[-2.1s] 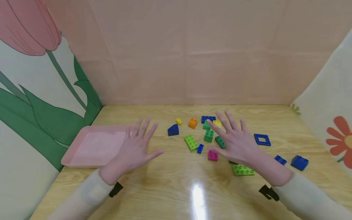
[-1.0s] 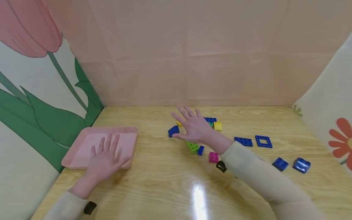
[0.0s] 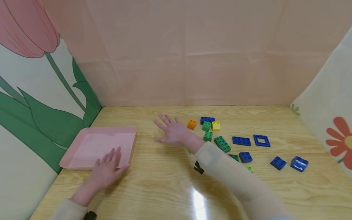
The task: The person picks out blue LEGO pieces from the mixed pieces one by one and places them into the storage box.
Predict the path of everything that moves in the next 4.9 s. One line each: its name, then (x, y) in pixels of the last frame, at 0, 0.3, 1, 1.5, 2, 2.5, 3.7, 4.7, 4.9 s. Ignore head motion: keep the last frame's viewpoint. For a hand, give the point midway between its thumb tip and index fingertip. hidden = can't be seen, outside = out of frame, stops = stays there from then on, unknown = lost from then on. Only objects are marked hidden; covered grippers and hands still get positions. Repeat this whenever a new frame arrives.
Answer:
pink plastic tray: (100, 147) (100, 147) (102, 148) (108, 147) (112, 147) (115, 145) (131, 137) (141, 138) (142, 141)
left hand: (133, 155) (135, 156) (139, 162) (144, 166) (144, 168) (145, 168) (139, 165) (135, 168) (135, 170)

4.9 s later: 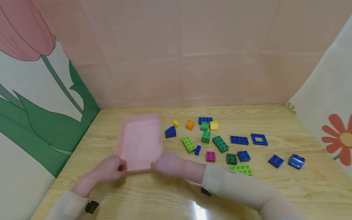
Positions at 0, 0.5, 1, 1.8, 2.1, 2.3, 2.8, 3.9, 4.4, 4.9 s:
left hand: (133, 172) (136, 177) (139, 162) (138, 143) (135, 145) stops
right hand: (165, 168) (169, 175) (168, 175) (167, 176) (168, 176) (168, 175) (167, 175) (181, 130) (177, 130) (179, 132)

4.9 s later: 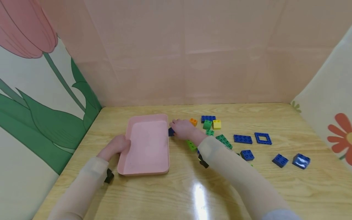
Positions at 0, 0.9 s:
blue sloped brick: (172, 131) (175, 123)
right hand: (181, 130) (185, 122)

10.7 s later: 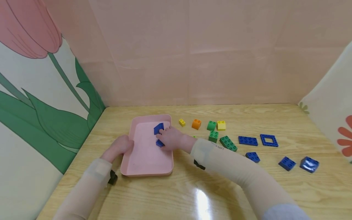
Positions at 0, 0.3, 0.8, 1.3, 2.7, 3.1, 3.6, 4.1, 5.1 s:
small narrow blue brick: hidden hidden (204, 151) (204, 151) (204, 151) (204, 151) (203, 151) (204, 151) (197, 143)
right hand: (167, 142) (167, 143) (176, 141) (189, 136) (212, 151) (212, 153) (213, 152) (212, 152) (204, 145)

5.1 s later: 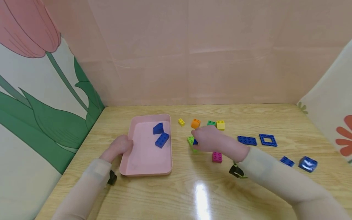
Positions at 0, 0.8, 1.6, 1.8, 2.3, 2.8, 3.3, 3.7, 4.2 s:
small narrow blue brick: (196, 142) (170, 143) (155, 152) (155, 151) (156, 154) stops
right hand: (204, 144) (176, 143) (162, 151) (161, 150) (164, 152) (165, 153) (165, 154) (165, 154) (168, 152)

